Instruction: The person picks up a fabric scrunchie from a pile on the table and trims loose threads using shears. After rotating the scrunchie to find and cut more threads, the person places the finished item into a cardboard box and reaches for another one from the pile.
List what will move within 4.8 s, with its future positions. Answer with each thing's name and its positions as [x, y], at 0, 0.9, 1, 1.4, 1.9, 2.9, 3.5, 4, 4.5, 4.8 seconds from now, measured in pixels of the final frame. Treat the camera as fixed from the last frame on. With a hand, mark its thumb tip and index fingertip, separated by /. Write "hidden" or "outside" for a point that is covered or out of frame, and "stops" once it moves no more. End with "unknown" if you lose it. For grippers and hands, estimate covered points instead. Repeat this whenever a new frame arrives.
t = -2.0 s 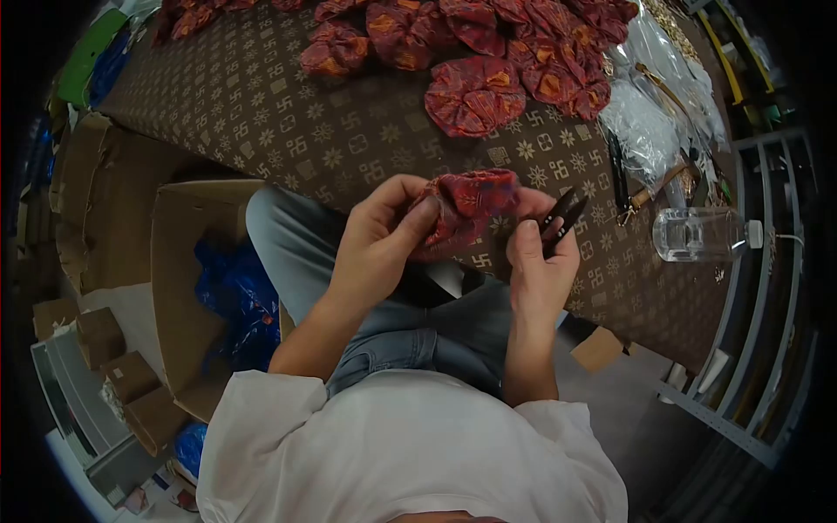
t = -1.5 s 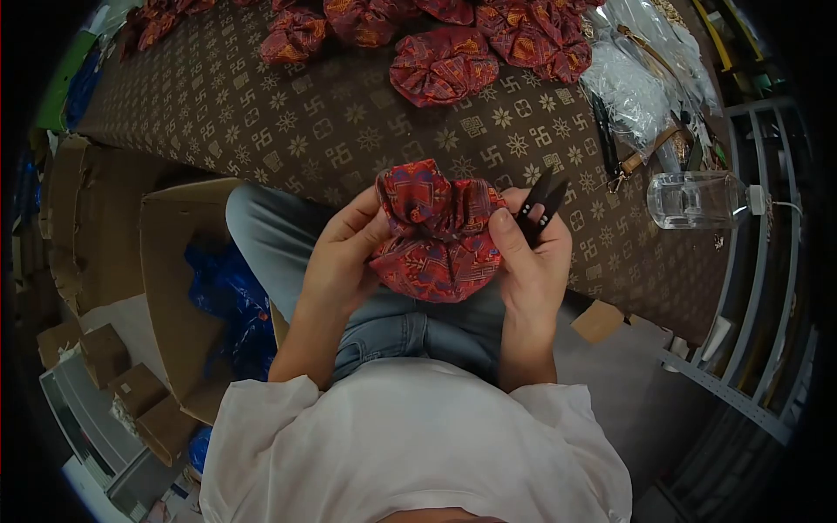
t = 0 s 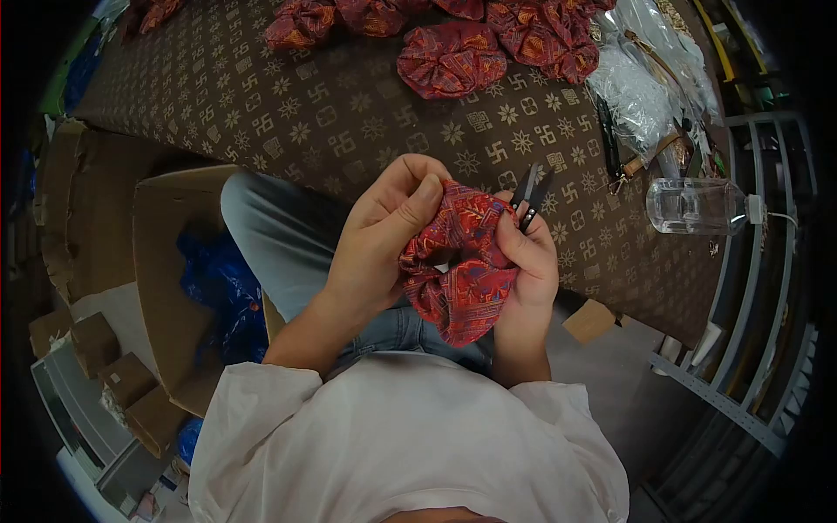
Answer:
red patterned fabric scrunchie: [458, 261] [451, 214] [451, 219] [466, 227] [484, 223] [489, 252] [493, 227] [500, 239] [488, 223] [489, 229]
black thread snips: [527, 203] [538, 205] [511, 200] [559, 206] [564, 189] [552, 203] [593, 192] [573, 198] [585, 198] [573, 193]
left hand: [429, 173]/[448, 181] [451, 201]/[438, 184] [442, 206]/[439, 192] [387, 184]/[425, 187] [491, 219]/[464, 156] [494, 268]/[497, 166] [433, 217]/[469, 166] [504, 236]/[501, 191] [419, 161]/[451, 161] [431, 172]/[458, 171]
right hand: [502, 217]/[490, 205] [512, 222]/[512, 189] [466, 228]/[471, 200] [533, 216]/[528, 208] [548, 204]/[533, 173] [521, 211]/[510, 205] [578, 204]/[557, 197] [547, 204]/[539, 182] [561, 231]/[551, 188] [560, 218]/[548, 188]

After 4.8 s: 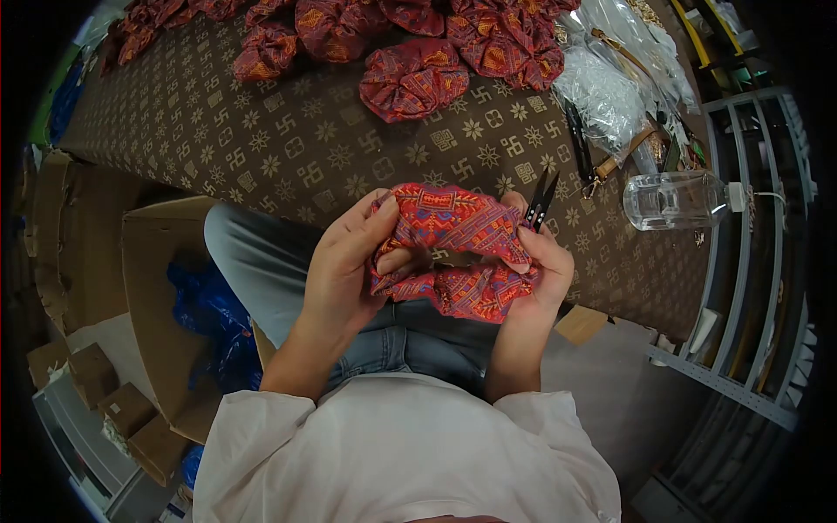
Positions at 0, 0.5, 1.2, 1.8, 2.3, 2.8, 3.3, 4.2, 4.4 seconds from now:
red patterned fabric scrunchie: [452, 250] [456, 251] [442, 257] [446, 273] [460, 286] [443, 222] [447, 248] [448, 274] [441, 278]
black thread snips: [538, 205] [513, 213] [527, 222] [534, 226] [535, 231] [506, 241] [563, 234] [518, 213] [506, 202]
left hand: [389, 200]/[417, 196] [459, 263]/[438, 219] [418, 249]/[410, 212] [439, 248]/[447, 201] [453, 279]/[475, 207] [445, 236]/[422, 210] [388, 203]/[419, 193] [398, 201]/[440, 232] [403, 209]/[447, 245]
right hand: [526, 232]/[512, 202] [464, 248]/[481, 203] [496, 235]/[479, 224] [485, 246]/[482, 228] [488, 242]/[483, 230] [452, 250]/[489, 223] [521, 243]/[518, 236] [505, 230]/[485, 221] [499, 222]/[473, 211]

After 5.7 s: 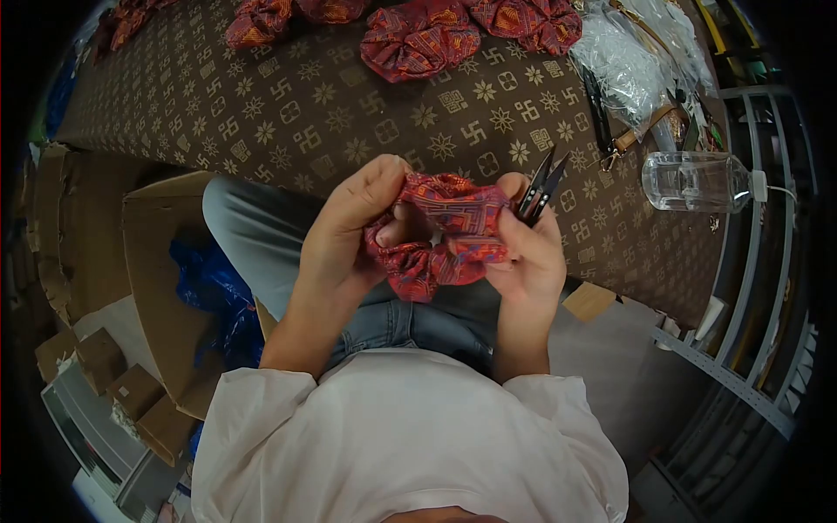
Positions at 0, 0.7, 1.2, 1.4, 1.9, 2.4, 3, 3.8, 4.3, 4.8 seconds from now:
red patterned fabric scrunchie: [438, 233] [416, 230] [430, 250] [438, 225] [442, 204] [465, 155] [423, 150] [441, 147] [440, 165] [444, 171]
black thread snips: [538, 191] [498, 217] [532, 207] [551, 216] [550, 213] [564, 150] [489, 124] [514, 125] hidden hidden
left hand: [385, 167]/[397, 191] [416, 170]/[412, 189] [421, 176]/[417, 195] [451, 208]/[440, 173] [446, 217]/[435, 178] [329, 141]/[279, 89] [315, 330]/[303, 317] [460, 348]/[466, 324] [459, 311]/[464, 304] [462, 331]/[464, 323]
right hand: [513, 224]/[506, 196] [437, 222]/[459, 195] [477, 235]/[477, 217] [485, 230]/[491, 213] [499, 220]/[504, 196] [518, 144]/[526, 129] [433, 143]/[473, 119] [456, 145]/[487, 125] [465, 177]/[499, 146] [460, 169]/[491, 141]

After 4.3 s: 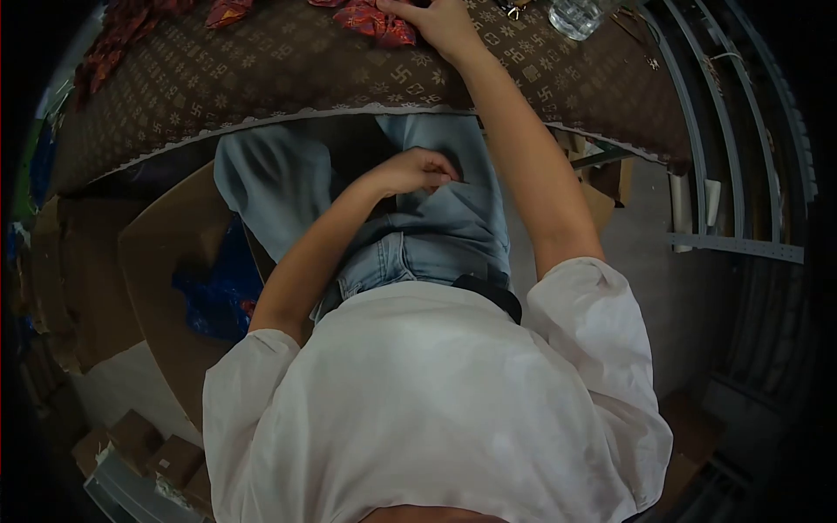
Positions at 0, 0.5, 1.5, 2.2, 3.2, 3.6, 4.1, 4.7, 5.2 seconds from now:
red patterned fabric scrunchie: [375, 20] [381, 28] [374, 33] [371, 21] outside [407, 2] [406, 11] [415, 19] [411, 17]
left hand: [451, 185]/[455, 182] [460, 196]/[459, 186] [436, 201]/[443, 208] [368, 2]/outside [409, 1]/outside [414, 3]/outside outside outside/[404, 9] outside/[409, 2]
right hand: [391, 9]/[411, 3] [387, 11]/[406, 6] [375, 21]/[391, 6] [384, 9]/outside outside [429, 0]/outside outside/[423, 0] [413, 10]/[418, 7] [430, 5]/[419, 4]

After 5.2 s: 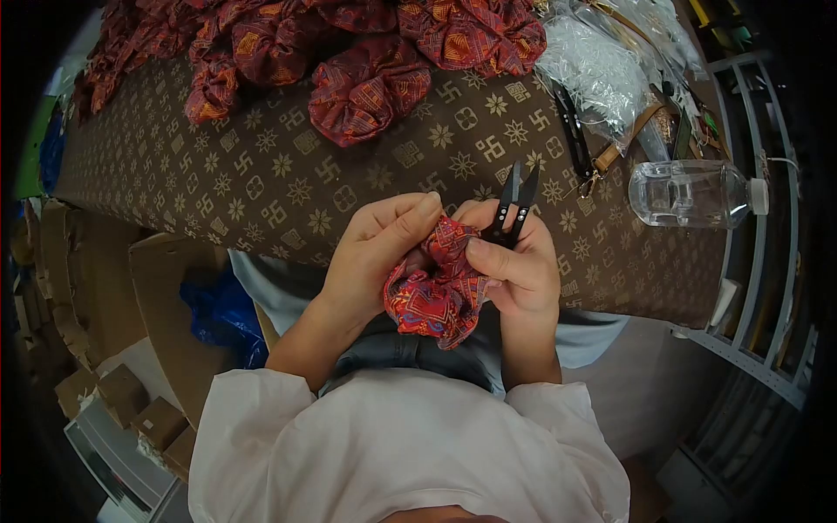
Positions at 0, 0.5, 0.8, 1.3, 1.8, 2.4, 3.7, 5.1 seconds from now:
red patterned fabric scrunchie: [435, 281] [449, 260] [443, 248] [449, 254] [429, 236] [460, 282] [426, 293] [416, 291]
black thread snips: [511, 209] [538, 217] [541, 223] [552, 218] [542, 239] [551, 219] [516, 251] [482, 277]
left hand: [426, 198]/[442, 234] [411, 199]/[435, 211] [386, 217]/[412, 202] [431, 251]/[458, 206] [417, 199]/[406, 198] [412, 238]/[453, 229] [444, 247]/[451, 252] [438, 277]/[442, 257]
right hand: [471, 245]/[458, 231] [480, 246]/[494, 209] [480, 238]/[496, 216] [480, 230]/[496, 215] [461, 245]/[497, 221] [531, 268]/[512, 255] [467, 273]/[473, 255] [473, 285]/[487, 241]

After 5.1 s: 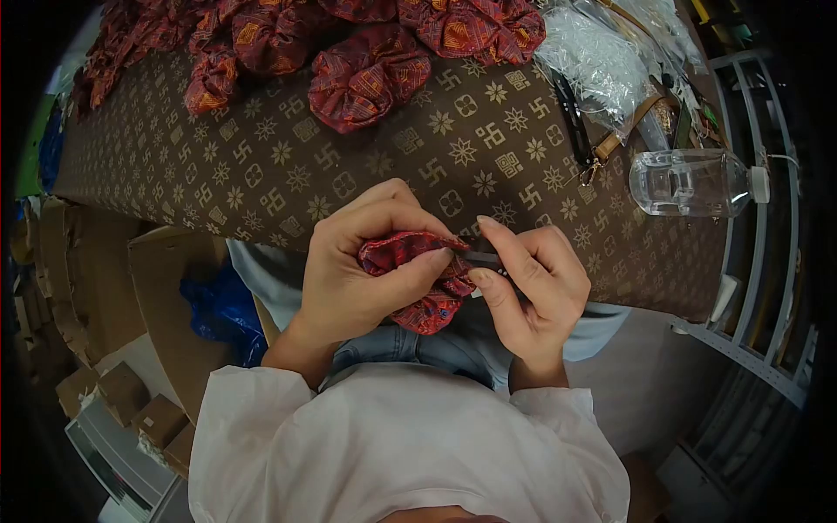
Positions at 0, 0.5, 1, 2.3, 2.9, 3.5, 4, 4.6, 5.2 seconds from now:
red patterned fabric scrunchie: [416, 275] [419, 274] [420, 274] [421, 261] [424, 254] [420, 247] [412, 261] [399, 235] [395, 232]
black thread snips: [484, 260] [480, 253] [480, 252] [499, 236] [518, 224] [505, 229] [454, 230] [446, 247] [442, 239]
left hand: [439, 260]/[442, 239] [438, 260]/[442, 239] [438, 258]/[442, 238] [431, 258]/[441, 237] [438, 246]/[439, 230] [420, 234]/[421, 215] [428, 248]/[426, 230] [411, 249]/[406, 228] [408, 245]/[404, 227]
right hand: [474, 270]/[488, 223] [473, 269]/[482, 223] [474, 267]/[484, 224] [467, 236]/[459, 225] [499, 240]/[506, 193] [485, 254]/[497, 203] [446, 251]/[451, 202] [439, 265]/[461, 218] [438, 263]/[454, 215]

